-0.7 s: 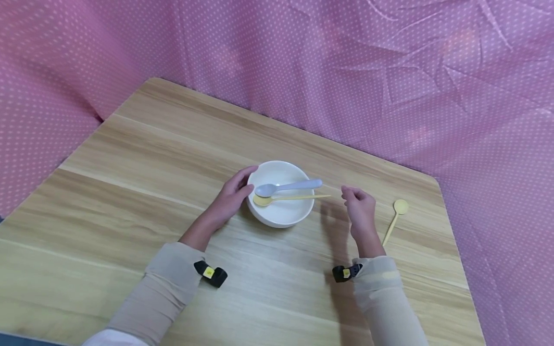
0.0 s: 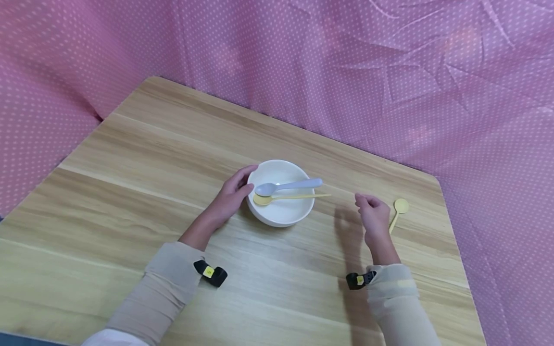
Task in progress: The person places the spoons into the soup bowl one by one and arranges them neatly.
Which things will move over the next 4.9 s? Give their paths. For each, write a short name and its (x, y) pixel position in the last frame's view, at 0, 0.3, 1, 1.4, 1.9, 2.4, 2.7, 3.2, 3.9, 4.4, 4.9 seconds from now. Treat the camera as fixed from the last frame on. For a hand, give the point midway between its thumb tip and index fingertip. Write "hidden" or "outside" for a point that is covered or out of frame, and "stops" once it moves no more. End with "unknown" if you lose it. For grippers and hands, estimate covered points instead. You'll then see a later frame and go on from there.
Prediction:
yellow long-handled spoon: (395, 220) (395, 220) (395, 220) (395, 220) (395, 220) (395, 220) (395, 220) (395, 220) (395, 220) (395, 220) (408, 213)
right hand: (353, 196) (357, 199) (367, 208) (372, 213) (379, 218) (380, 226) (383, 227) (385, 231) (386, 239) (384, 240) (389, 232)

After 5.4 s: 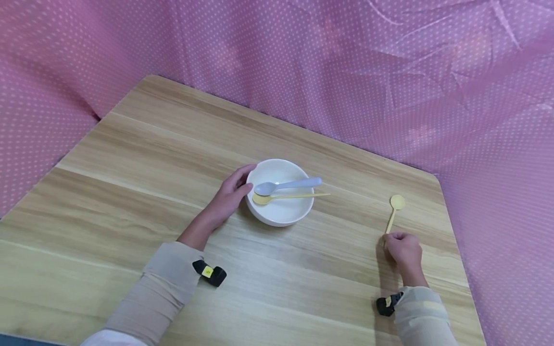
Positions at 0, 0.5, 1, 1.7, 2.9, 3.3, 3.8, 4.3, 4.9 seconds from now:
yellow long-handled spoon: (392, 218) (382, 224) (380, 227) (379, 223) (384, 223) (387, 223) (391, 222) (393, 221) (395, 220)
right hand: (381, 240) (375, 244) (373, 245) (374, 244) (384, 241) (390, 239) (397, 236) (403, 234) (409, 230)

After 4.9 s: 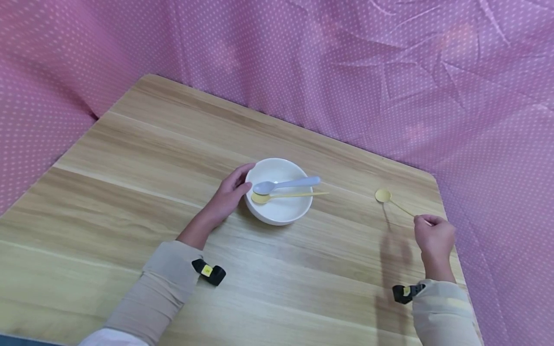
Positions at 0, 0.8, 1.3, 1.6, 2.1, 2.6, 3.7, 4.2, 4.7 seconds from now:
yellow long-handled spoon: (402, 208) (403, 207) (405, 208) (407, 209) (410, 209) (408, 201) (401, 192) (397, 189) (394, 188)
right hand: (414, 219) (420, 215) (422, 212) (424, 210) (427, 207) (426, 201) (421, 191) (418, 189) (415, 187)

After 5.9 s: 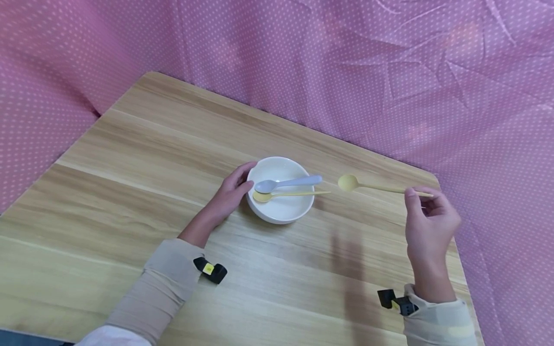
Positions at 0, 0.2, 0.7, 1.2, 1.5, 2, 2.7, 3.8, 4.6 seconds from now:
yellow long-handled spoon: (383, 188) (379, 188) (370, 192) (361, 195) (355, 196) (345, 200) (325, 206) (302, 207) (295, 206)
right hand: (404, 190) (401, 190) (393, 193) (384, 195) (376, 196) (366, 199) (346, 208) (325, 208) (317, 207)

